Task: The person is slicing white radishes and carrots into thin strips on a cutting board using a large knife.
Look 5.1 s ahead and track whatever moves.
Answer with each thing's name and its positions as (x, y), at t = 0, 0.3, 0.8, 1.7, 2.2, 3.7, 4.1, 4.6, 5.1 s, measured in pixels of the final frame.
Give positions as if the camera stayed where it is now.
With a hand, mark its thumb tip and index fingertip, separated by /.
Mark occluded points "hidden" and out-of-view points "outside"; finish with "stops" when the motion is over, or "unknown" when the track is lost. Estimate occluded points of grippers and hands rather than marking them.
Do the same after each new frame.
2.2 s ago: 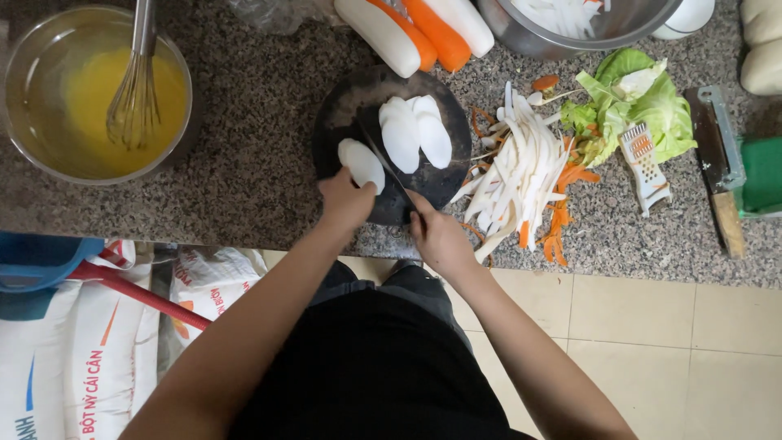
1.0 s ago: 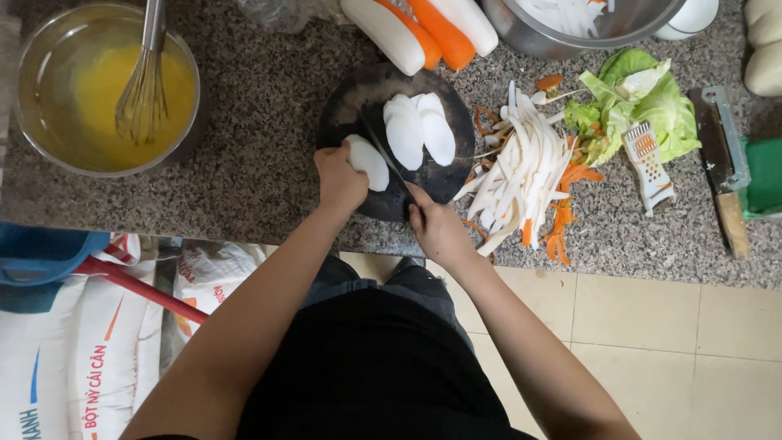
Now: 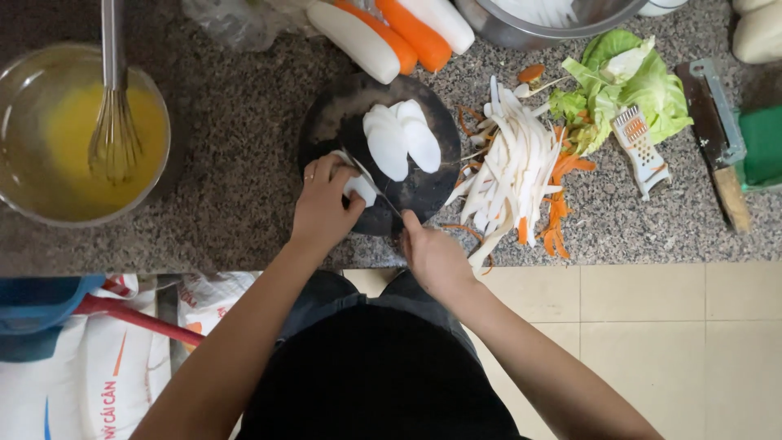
large kitchen knife: (379, 193) (377, 191) (377, 200) (374, 197) (378, 193) (369, 197) (410, 161) (571, 25) outside
stack of white radish slices: (357, 182) (357, 181) (356, 184) (355, 185) (360, 181) (360, 184) (359, 188) (435, 50) outside
left hand: (352, 197)/(355, 179) (352, 193)/(354, 179) (351, 196)/(351, 180) (348, 199)/(347, 181) (351, 199)/(347, 184) (353, 198)/(348, 184) (354, 181)/(357, 192) (424, 70)/(425, 46) outside
right hand: (406, 237)/(406, 218) (399, 229)/(401, 210) (400, 238)/(400, 221) (401, 238)/(400, 220) (400, 231)/(400, 220) (391, 233)/(395, 221) (433, 205)/(438, 203) (580, 96)/(578, 100) (587, 16)/(586, 19)

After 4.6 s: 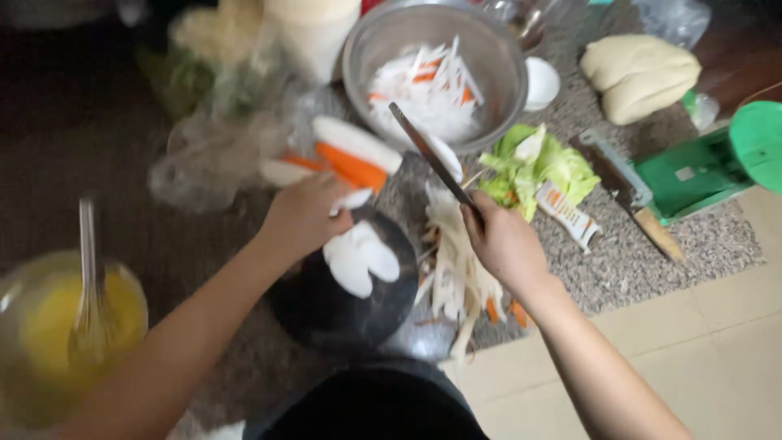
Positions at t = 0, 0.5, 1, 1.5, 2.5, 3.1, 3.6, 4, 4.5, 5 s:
large kitchen knife: (440, 166) (444, 115) (461, 136) (400, 238) (382, 298) (369, 312) (359, 322) (349, 334) (349, 314) (347, 327)
stack of white radish slices: (351, 200) (424, 87) hidden hidden hidden hidden hidden hidden hidden hidden
stack of white radish slices: (349, 270) (349, 270) (349, 270) (335, 293) (323, 311) (319, 316) (319, 309) (308, 322) (320, 320) (326, 326)
left hand: (346, 217)/(342, 199) (418, 92)/(431, 80) (359, 224)/(368, 220) (330, 301)/(343, 276) (316, 328)/(320, 291) (303, 323)/(320, 307) (316, 328)/(312, 305) (301, 336)/(300, 341) (301, 338)/(298, 325) (321, 335)/(318, 323)
right hand: (464, 213)/(467, 212) (458, 144)/(461, 143) (471, 187)/(473, 174) (420, 282)/(418, 264) (416, 347)/(412, 325) (409, 358)/(404, 336) (399, 364)/(394, 342) (372, 372)/(365, 351) (376, 351)/(375, 338) (388, 366)/(385, 348)

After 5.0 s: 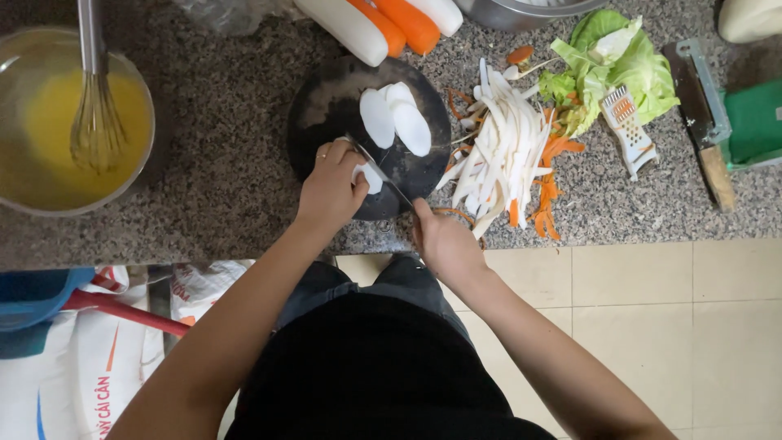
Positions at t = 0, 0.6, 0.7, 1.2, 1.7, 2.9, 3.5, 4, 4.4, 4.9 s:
large kitchen knife: (387, 180) (378, 172) (378, 178) (380, 179) (378, 185) (379, 188) (379, 192) (372, 185) (372, 190) (403, 146)
right hand: (420, 227)/(420, 211) (406, 214)/(408, 197) (406, 222)/(409, 205) (402, 216)/(406, 201) (406, 230)/(409, 210) (407, 236)/(412, 222) (408, 235)/(409, 223) (399, 227)/(402, 208) (394, 226)/(399, 209) (428, 199)/(433, 198)

